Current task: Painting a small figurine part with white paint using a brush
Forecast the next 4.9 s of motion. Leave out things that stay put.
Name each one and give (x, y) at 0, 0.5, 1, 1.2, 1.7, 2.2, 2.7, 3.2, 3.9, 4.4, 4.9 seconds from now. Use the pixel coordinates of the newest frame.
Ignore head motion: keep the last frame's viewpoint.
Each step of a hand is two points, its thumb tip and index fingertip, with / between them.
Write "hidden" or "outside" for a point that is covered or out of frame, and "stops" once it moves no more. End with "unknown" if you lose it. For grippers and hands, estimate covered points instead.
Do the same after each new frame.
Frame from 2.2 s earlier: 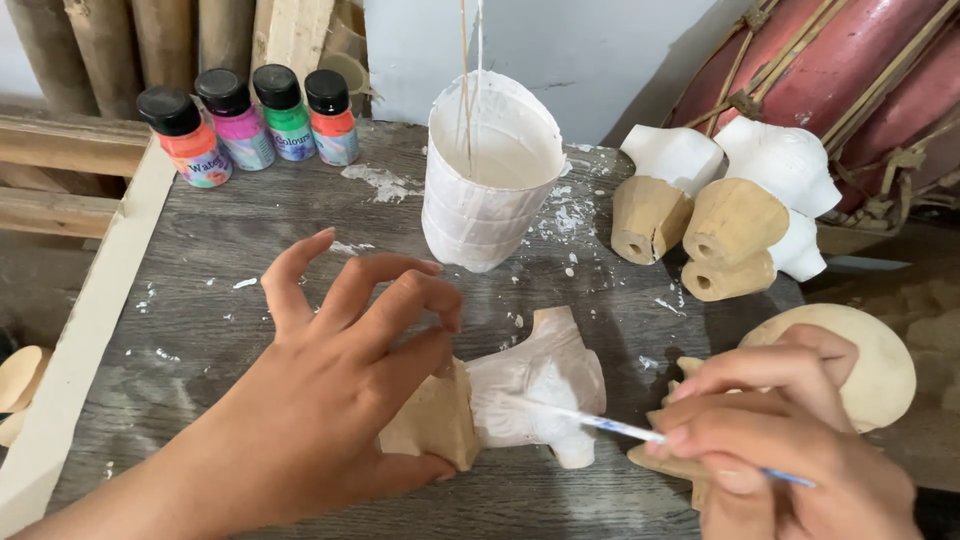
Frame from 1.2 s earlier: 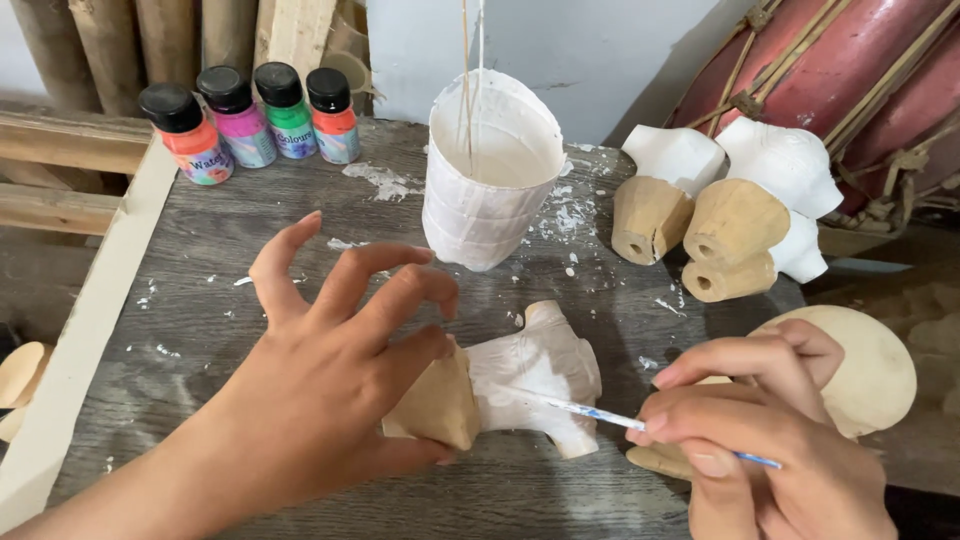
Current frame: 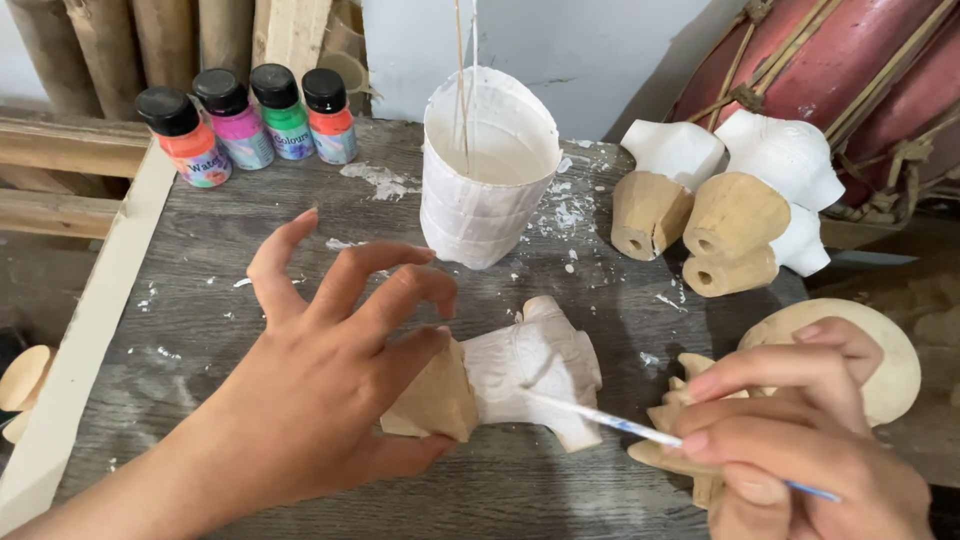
thin blue and white paintbrush: (675, 442) (675, 438) (637, 449) (607, 455) (615, 460) (651, 467) (644, 475) (604, 484) (616, 465) (614, 466) (678, 459)
left hand: (450, 448)/(420, 353) (449, 445)/(424, 350) (447, 444)/(422, 352) (445, 447)/(419, 354) (447, 445)/(415, 354) (452, 441)/(418, 356) (448, 449)/(413, 356) (450, 443)/(412, 356) (443, 458)/(422, 346) (446, 464)/(437, 328) (467, 463)/(409, 365)
right hand: (740, 427)/(686, 449) (753, 424)/(698, 445) (716, 421)/(667, 454) (690, 446)/(638, 461) (695, 438)/(646, 475) (723, 450)/(681, 487) (721, 467)/(681, 489) (683, 475)/(631, 494) (692, 475)/(651, 485) (696, 477)/(648, 488) (730, 441)/(690, 482)

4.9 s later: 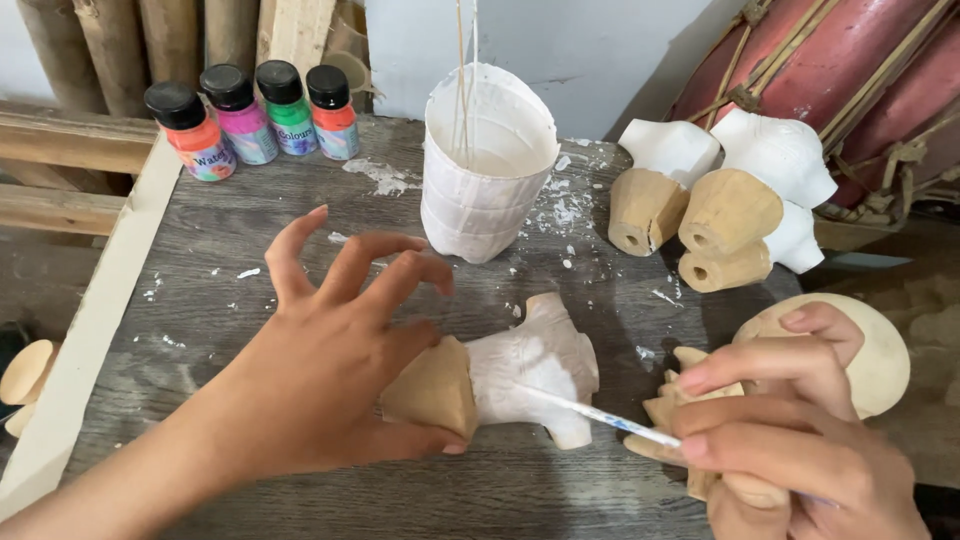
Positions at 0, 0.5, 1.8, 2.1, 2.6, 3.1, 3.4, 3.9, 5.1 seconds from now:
carved wooden figurine torso, partly white: (492, 380) (506, 380) (549, 402) (548, 400) (547, 397) (545, 394) (545, 394) (539, 388) (522, 393)
thin blue and white paintbrush: (670, 442) (689, 439) (719, 409) (710, 414) (715, 387) (729, 386) (758, 381) (818, 361) (554, 113)
left hand: (467, 451)/(411, 355) (465, 444)/(428, 349) (478, 381)/(499, 346) (473, 380)/(502, 345) (476, 389)/(476, 354) (480, 400)/(458, 357) (478, 406)/(459, 356) (466, 424)/(448, 345) (462, 448)/(452, 344)
right hand: (720, 424)/(682, 465) (772, 455)/(713, 451) (815, 420)/(761, 400) (805, 424)/(760, 412) (813, 387)/(758, 377) (827, 382)/(774, 374) (855, 372)/(802, 369) (933, 351)/(856, 355) (562, 74)/(561, 102)

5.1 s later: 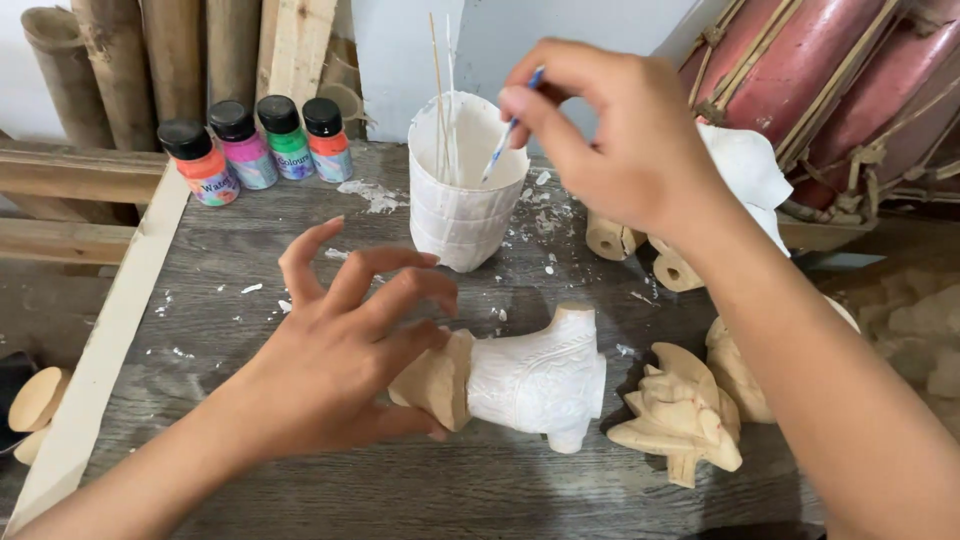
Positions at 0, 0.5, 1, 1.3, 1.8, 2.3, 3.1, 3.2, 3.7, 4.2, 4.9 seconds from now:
thin blue and white paintbrush: (510, 127) (478, 161) (594, 83) (636, 102) (686, 163) (703, 288) (733, 382) (705, 384) (747, 383) (740, 366) (770, 343)
right hand: (513, 94)/(515, 118) (467, 139)/(480, 167) outside/(638, 39) (703, 33)/(684, 66) (782, 114)/(760, 129) (799, 246)/(767, 265) (778, 405)/(753, 386) (746, 397)/(718, 390) (835, 394)/(772, 402) (834, 360)/(773, 380) (861, 339)/(808, 348)

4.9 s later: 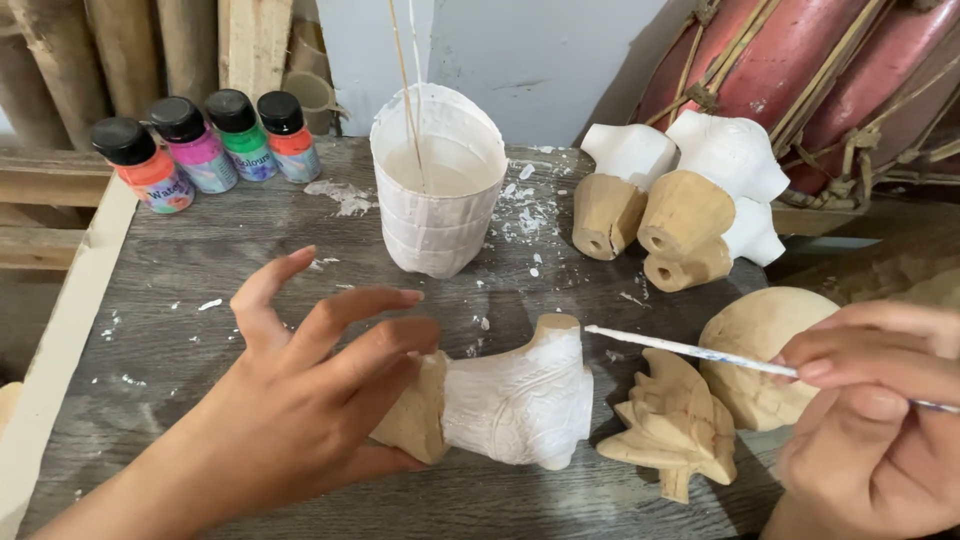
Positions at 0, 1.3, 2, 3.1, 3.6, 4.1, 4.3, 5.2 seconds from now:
thin blue and white paintbrush: (773, 369) (734, 383) (746, 379) (672, 378) (584, 368) (567, 369) (572, 364) (620, 360)
right hand: (877, 372)/(814, 374) (842, 392)/(782, 382) (849, 396)/(787, 383) (721, 381)/(680, 371) (622, 360)/(607, 383) (614, 350)/(605, 384) (620, 350)/(602, 384) (692, 342)/(640, 368)

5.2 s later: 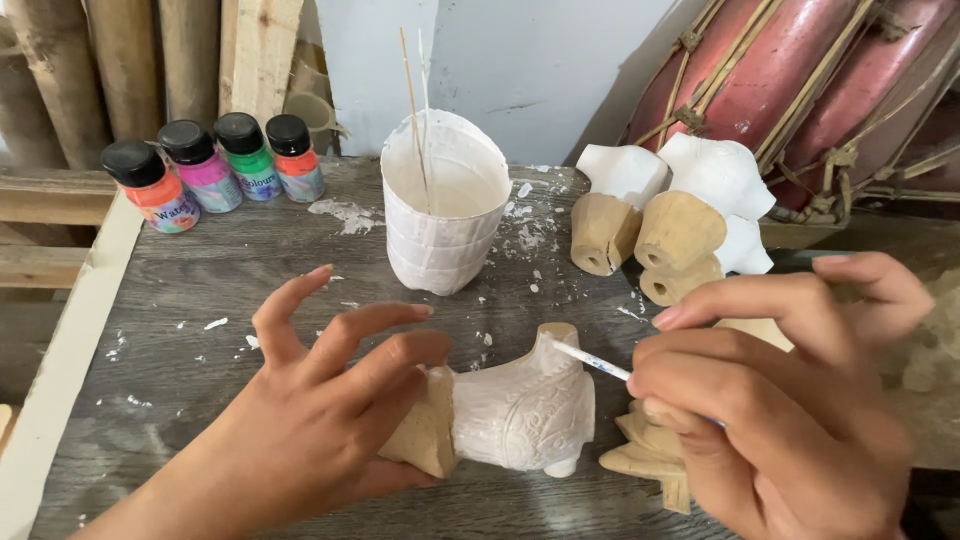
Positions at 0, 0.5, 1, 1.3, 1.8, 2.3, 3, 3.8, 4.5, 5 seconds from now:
thin blue and white paintbrush: (631, 380) (674, 386) (684, 385) (647, 391) (592, 380) (681, 387) (709, 370) (724, 395) (697, 373) (724, 307)
left hand: (429, 484)/(398, 385) (439, 476)/(398, 392) (438, 482)/(400, 388) (434, 481)/(399, 389) (430, 477)/(396, 389) (441, 479)/(402, 388) (431, 478)/(410, 381) (441, 467)/(417, 371) (429, 474)/(413, 380) (450, 449)/(422, 352)
right hand: (699, 363)/(650, 386) (739, 391)/(686, 391) (742, 389)/(690, 392) (712, 393)/(663, 407) (647, 376)/(619, 401) (743, 381)/(692, 400) (768, 360)/(740, 373) (796, 392)/(747, 397) (762, 380)/(717, 382) (835, 299)/(781, 294)

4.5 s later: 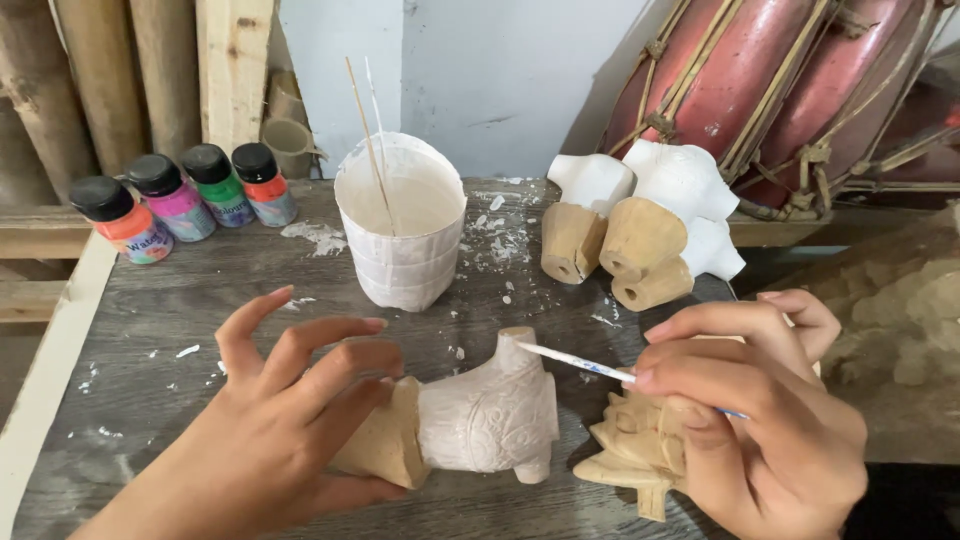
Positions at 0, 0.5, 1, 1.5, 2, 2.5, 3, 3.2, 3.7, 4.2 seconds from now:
carved wooden figurine torso, partly white: (446, 424) (452, 411) (438, 403) stops
thin blue and white paintbrush: (633, 380) (655, 314) (444, 151) (422, 204) (433, 176) (489, 170) (544, 148) (545, 149) (571, 172) (596, 275)
left hand: (398, 493)/(375, 399) (414, 467)/(382, 371) (400, 459)/(366, 371) (394, 456)/(355, 374) (392, 457)/(361, 374) (397, 460)/(360, 377) (397, 474)/(367, 370) (397, 473)/(367, 369) (397, 468)/(368, 373) (396, 464)/(365, 374)
right hand: (691, 384)/(654, 387) (749, 301)/(709, 297) (440, 118)/(449, 142) (402, 199)/(415, 205) (421, 142)/(448, 178) (509, 114)/(506, 140) (603, 82)/(591, 116) (625, 91)/(603, 124) (653, 137)/(634, 156) (673, 229)/(658, 243)

